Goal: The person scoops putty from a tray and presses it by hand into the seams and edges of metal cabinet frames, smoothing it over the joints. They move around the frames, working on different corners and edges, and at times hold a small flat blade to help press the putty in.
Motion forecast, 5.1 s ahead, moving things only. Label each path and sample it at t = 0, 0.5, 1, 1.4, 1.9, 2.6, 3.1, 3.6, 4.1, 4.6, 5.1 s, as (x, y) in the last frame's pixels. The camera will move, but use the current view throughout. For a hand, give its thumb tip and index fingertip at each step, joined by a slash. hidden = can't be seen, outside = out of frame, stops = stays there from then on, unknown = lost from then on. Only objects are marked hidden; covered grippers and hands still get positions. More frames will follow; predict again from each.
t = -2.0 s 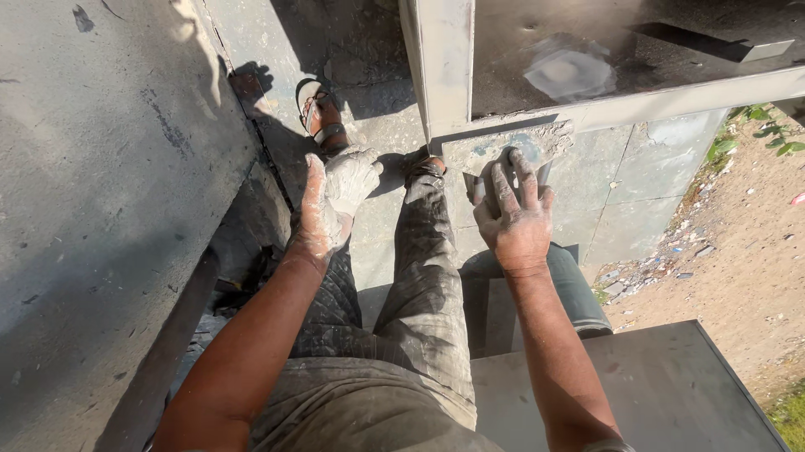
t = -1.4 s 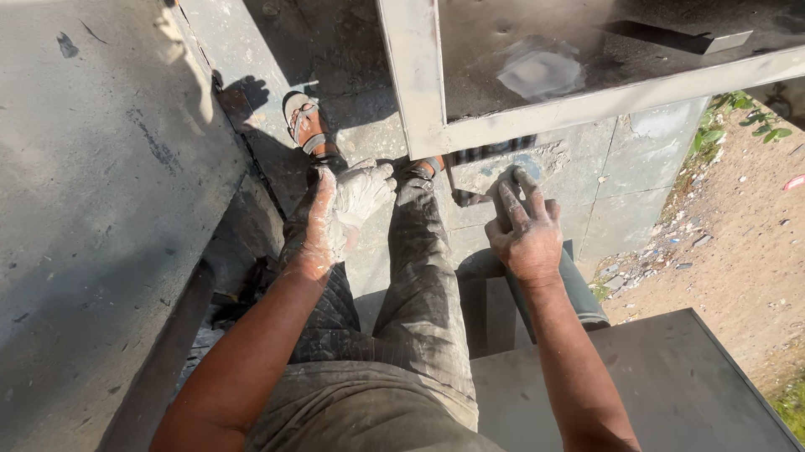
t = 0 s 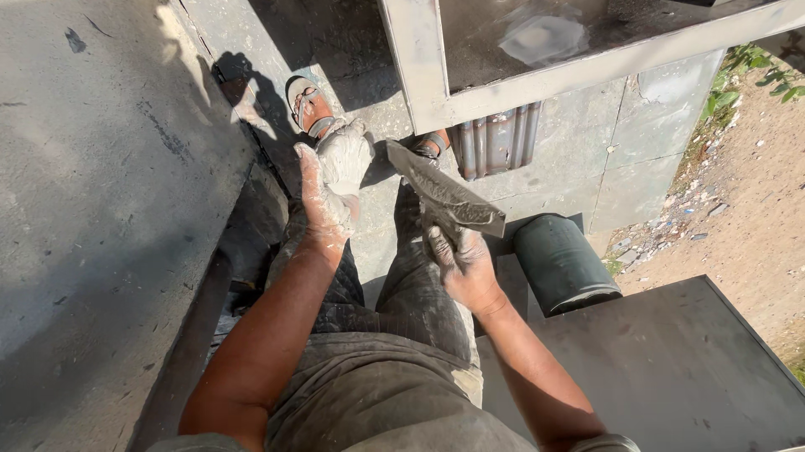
wide metal putty scraper: (444, 201) (495, 151) (532, 102) (675, 63) (444, 117) (489, 188) (466, 120) (691, 275) outside outside outside
lump of grey putty: (345, 163) (335, 161) (370, 179) (363, 181) (283, 142) (260, 108) (382, 199) (700, 168) (768, 81) (772, 150) (791, 147)
left hand: (301, 152)/(348, 135) (291, 139)/(319, 123) (336, 149)/(385, 145) (329, 144)/(379, 140) (228, 77)/(304, 86) (98, 25)/(281, 47) (311, 151)/(404, 160) (694, 149)/(683, 149) (801, 41)/(759, 56) (786, 103)/(751, 123) (794, 119)/(784, 143)
right hand: (436, 233)/(434, 214) (476, 195)/(488, 156) (505, 145)/(520, 108) (620, 95)/(655, 65) (413, 137)/(436, 121) (471, 206)/(479, 188) (454, 155)/(465, 125) (690, 287)/(692, 240) outside outside outside

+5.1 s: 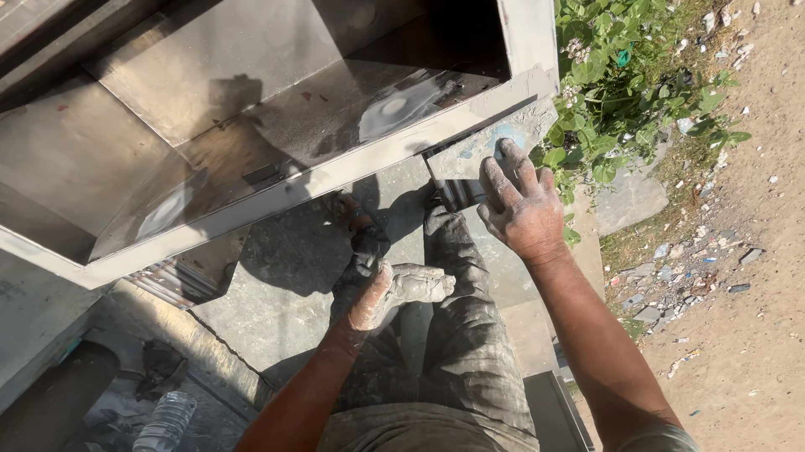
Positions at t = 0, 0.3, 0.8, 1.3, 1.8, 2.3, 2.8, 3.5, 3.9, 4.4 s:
wide metal putty scraper: (498, 153) (478, 168) (392, 162) (375, 214) (326, 174) (542, 107) (543, 62) outside outside outside
lump of grey putty: (415, 286) (390, 298) (353, 309) (347, 313) (356, 316) (459, 258) (496, 243) (498, 234) (484, 224) (480, 217)
left hand: (383, 268)/(435, 275) (358, 280)/(412, 283) (327, 290)/(366, 287) (323, 293)/(336, 287) (319, 293)/(379, 287) (423, 236)/(478, 232) (459, 227)/(495, 213) (460, 210)/(497, 201) (441, 197)/(490, 181) (437, 186)/(484, 165)
right hand: (482, 197)/(484, 153) (455, 201)/(454, 160) (392, 216)/(381, 178) (370, 244)/(354, 203) (360, 212)/(343, 193) (565, 140)/(528, 117) (573, 93)/(532, 77) (589, 5)/(534, 7) outside outside

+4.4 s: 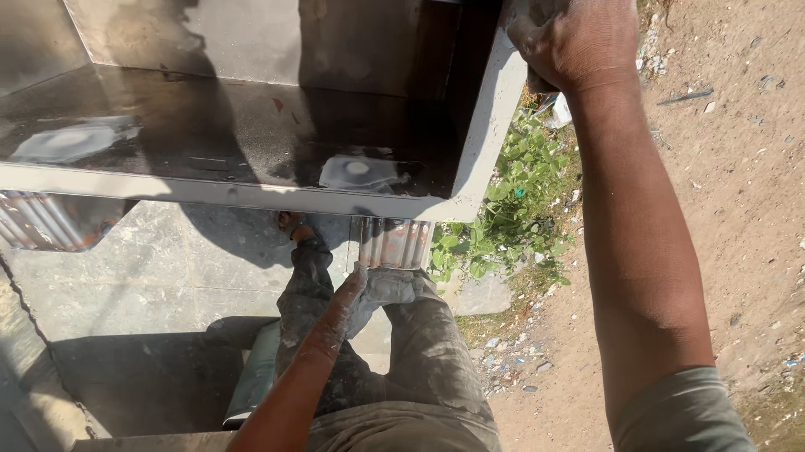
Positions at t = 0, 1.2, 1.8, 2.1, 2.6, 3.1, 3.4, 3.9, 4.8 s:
wide metal putty scraper: (535, 69) (395, 199) (460, 334) (458, 234) (462, 225) (467, 210) (441, 303) (344, 399) (476, 190)
lump of grey putty: (387, 289) (274, 304) (371, 267) (342, 270) (333, 284) (334, 289) (345, 285) (334, 398) (212, 253)
left hand: (367, 253)/(406, 250) (239, 274)/(299, 279) (305, 224)/(405, 225) (282, 228)/(364, 224) (284, 241)/(361, 246) (292, 255)/(360, 259) (304, 278)/(356, 264) (321, 277)/(378, 227) (110, 264)/(228, 210)
right hand: (526, 39)/(536, 1) (362, 240)/(378, 201) (439, 370)/(443, 347) (429, 268)/(445, 233) (437, 262)/(451, 227) (443, 253)/(455, 222) (434, 331)/(436, 287) (369, 431)/(356, 392) (474, 228)/(469, 194)

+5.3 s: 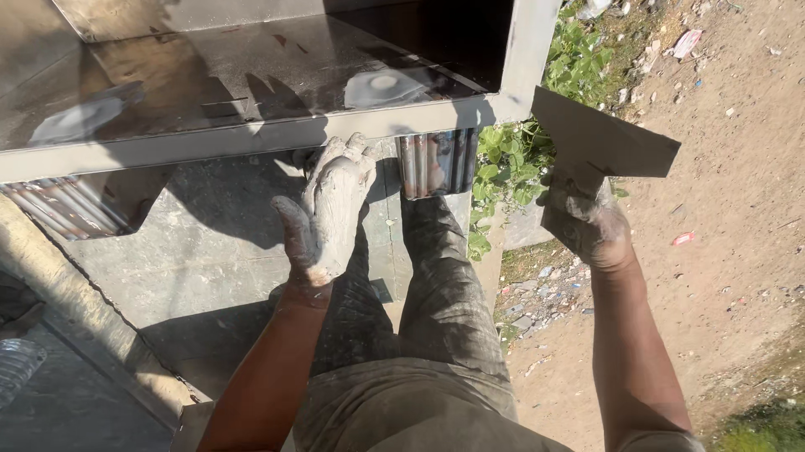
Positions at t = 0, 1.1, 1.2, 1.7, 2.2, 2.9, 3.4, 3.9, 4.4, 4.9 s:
wide metal putty scraper: (596, 151) (493, 132) (488, 134) (486, 141) (527, 128) (562, 115) (541, 100) (555, 81) (560, 81) (579, 126)
lump of grey putty: (340, 201) (381, 217) (380, 217) (366, 221) (377, 219) (423, 227) (413, 234) (416, 237) (419, 232) (411, 219)
left hand: (269, 199)/(340, 148) (336, 208)/(380, 190) (335, 206)/(379, 188) (330, 207)/(369, 191) (341, 206)/(386, 183) (392, 229)/(427, 185) (379, 243)/(412, 193) (374, 239)/(405, 188) (385, 238)/(412, 194) (375, 231)/(407, 183)
right hand: (566, 199)/(558, 165) (468, 185)/(490, 144) (463, 184)/(483, 143) (464, 187)/(482, 145) (505, 178)/(522, 136) (604, 126)/(569, 130) (576, 74)/(522, 112) (604, 63)/(552, 85) (613, 51)/(559, 82) (628, 147)/(583, 132)

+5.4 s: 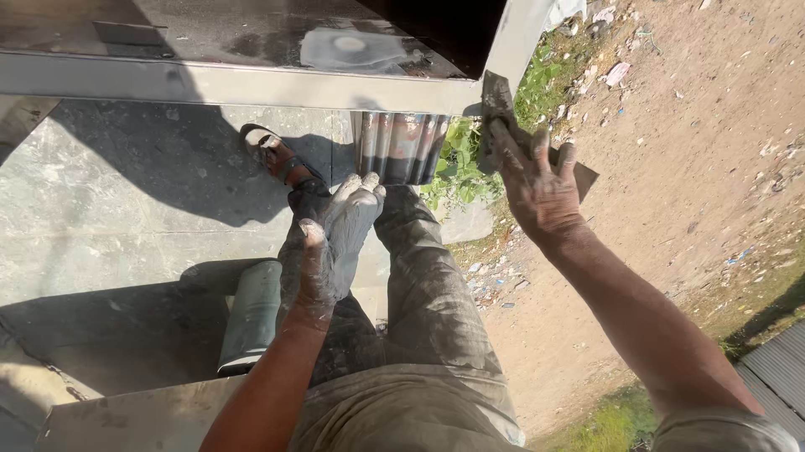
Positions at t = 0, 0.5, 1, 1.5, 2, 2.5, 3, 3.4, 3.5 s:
wide metal putty scraper: (503, 132) (442, 179) (496, 164) (260, 98) (388, 103) (86, 276) outside hidden hidden
lump of grey putty: (351, 232) (324, 221) (340, 220) (289, 259) (208, 350) outside outside hidden hidden
left hand: (303, 228)/(353, 178) (275, 208)/(329, 174) (294, 213)/(344, 174) (243, 238)/(304, 199) (100, 364)/(206, 273) outside unknown
right hand: (521, 176)/(496, 144) (435, 203)/(441, 168) (526, 199)/(505, 150) (301, 182)/(299, 99) (409, 173)/(420, 102) (174, 308)/(95, 264) outside unknown

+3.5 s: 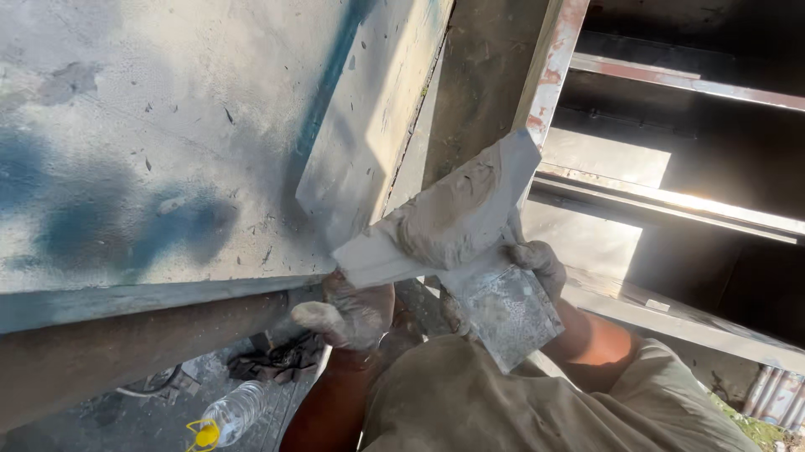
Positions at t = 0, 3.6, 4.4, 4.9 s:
wide metal putty scraper: (459, 239) outside outside outside
lump of grey putty: (449, 213) outside outside outside
left hand: (350, 278)/(385, 254) outside outside outside
right hand: (527, 255)/(457, 247) outside outside outside

